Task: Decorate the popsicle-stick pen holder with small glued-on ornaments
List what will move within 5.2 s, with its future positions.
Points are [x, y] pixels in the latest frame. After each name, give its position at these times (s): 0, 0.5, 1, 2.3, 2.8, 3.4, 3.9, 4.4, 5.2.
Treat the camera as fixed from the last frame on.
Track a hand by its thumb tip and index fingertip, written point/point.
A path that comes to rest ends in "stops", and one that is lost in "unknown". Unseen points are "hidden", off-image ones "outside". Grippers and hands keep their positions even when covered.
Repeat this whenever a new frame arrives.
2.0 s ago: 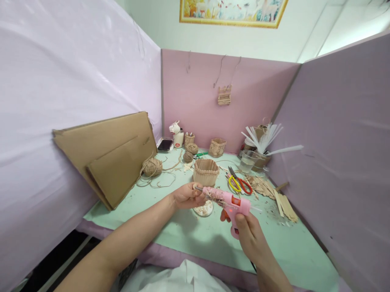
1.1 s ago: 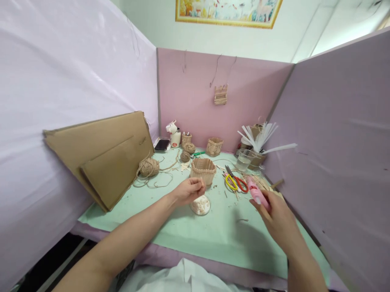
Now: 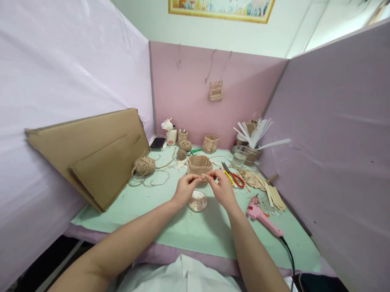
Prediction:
small wooden ornament: [203, 176] [209, 171] [206, 166] hidden hidden hidden hidden hidden hidden
left hand: [201, 178]/[202, 179] [200, 179]/[186, 153] [203, 172]/[193, 161] [201, 168]/[196, 164] [202, 168]/[195, 165] [201, 170]/[194, 163] [203, 175]/[197, 159] stops
right hand: [208, 175]/[207, 178] [210, 172]/[209, 174] [207, 165]/[206, 168] [206, 166]/[204, 166] [203, 167]/[201, 166] [209, 166]/[214, 156] [204, 170]/[217, 155] [204, 170]/[217, 154] [208, 167]/[217, 155]

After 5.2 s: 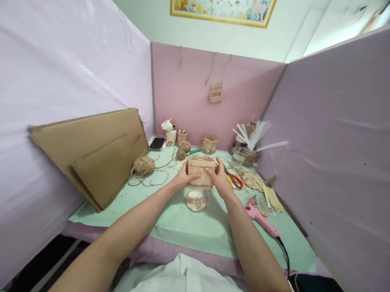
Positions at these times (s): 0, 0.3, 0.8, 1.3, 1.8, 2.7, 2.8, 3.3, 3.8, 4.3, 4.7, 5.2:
popsicle-stick pen holder: [201, 172] [193, 163] [184, 157] [196, 169] stops
left hand: [200, 175]/[196, 161] [193, 163]/[188, 155] [185, 157]/[177, 152] [194, 177]/[190, 157] [195, 174]/[184, 152] [196, 174]/[186, 152] [196, 176]/[185, 152] [182, 157]/[182, 161] [194, 179]/[197, 180] [202, 189]/[203, 189] [200, 188]/[201, 188] [197, 185]/[196, 185]
right hand: [207, 167]/[216, 156] [214, 164]/[208, 161] [230, 164]/[228, 163] [202, 178]/[208, 158] [200, 178]/[208, 159] [199, 179]/[208, 159] [200, 178]/[209, 159] [207, 187]/[207, 188] [203, 197]/[199, 201] [203, 187]/[203, 188] [206, 186]/[204, 187] [204, 194]/[199, 196]

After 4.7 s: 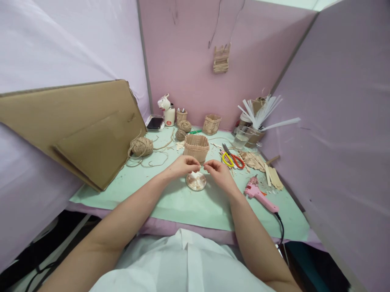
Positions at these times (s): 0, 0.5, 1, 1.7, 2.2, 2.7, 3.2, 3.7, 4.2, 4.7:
left hand: [200, 168]/[200, 168] [196, 165]/[196, 166] [195, 165]/[195, 166] [197, 165]/[195, 165] [203, 161]/[200, 162] [204, 161]/[200, 161] [204, 162]/[200, 163] [205, 164]/[199, 157] [206, 164]/[204, 167] [206, 162]/[202, 166]
right hand: [205, 166]/[204, 168] [203, 174]/[199, 176] [202, 176]/[198, 180] [202, 172]/[200, 176] [202, 161]/[202, 163] stops

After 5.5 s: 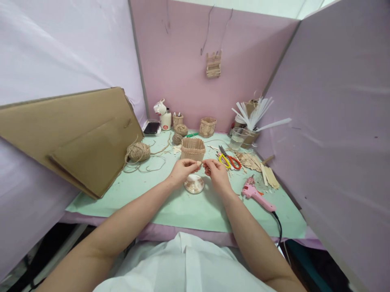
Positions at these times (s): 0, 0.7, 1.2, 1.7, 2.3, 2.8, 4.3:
small wooden ornament: [201, 163] [198, 166] [195, 163] [193, 161] [199, 165] [200, 166] [194, 161]
left hand: [202, 164]/[200, 166] [200, 167]/[199, 170] [197, 163]/[194, 165] [195, 161]/[192, 164] [201, 163]/[198, 167] [203, 166]/[200, 168] [196, 163]/[194, 163]
right hand: [205, 161]/[202, 163] [200, 166]/[199, 166] [200, 173]/[198, 173] [196, 184]/[193, 189] [202, 165]/[201, 165] [202, 166]/[202, 165] [200, 176]/[197, 177]

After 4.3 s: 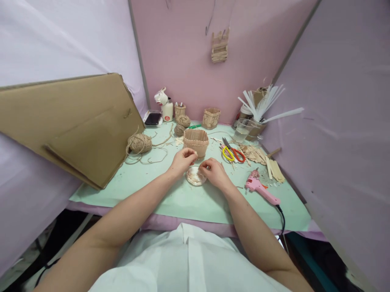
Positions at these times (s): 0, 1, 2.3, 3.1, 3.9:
small wooden ornament: [196, 153] [202, 156] [201, 156] [202, 159] [204, 160]
left hand: [199, 155]/[197, 155] [206, 156]/[202, 158] [205, 157]/[201, 161] [207, 161]/[203, 164] [207, 161]/[202, 159]
right hand: [202, 168]/[200, 169] [206, 153]/[205, 156] [204, 154]/[202, 156] [205, 156]/[203, 159] [203, 159]/[203, 163]

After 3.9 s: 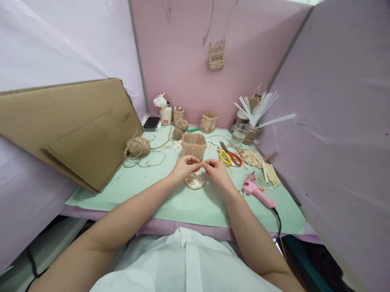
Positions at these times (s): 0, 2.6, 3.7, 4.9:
pink hot glue gun: [253, 190] [253, 190] [225, 174] [222, 173]
right hand: [201, 163]/[201, 166] [283, 182]/[280, 178] [227, 176]/[218, 177] [225, 176]/[214, 181]

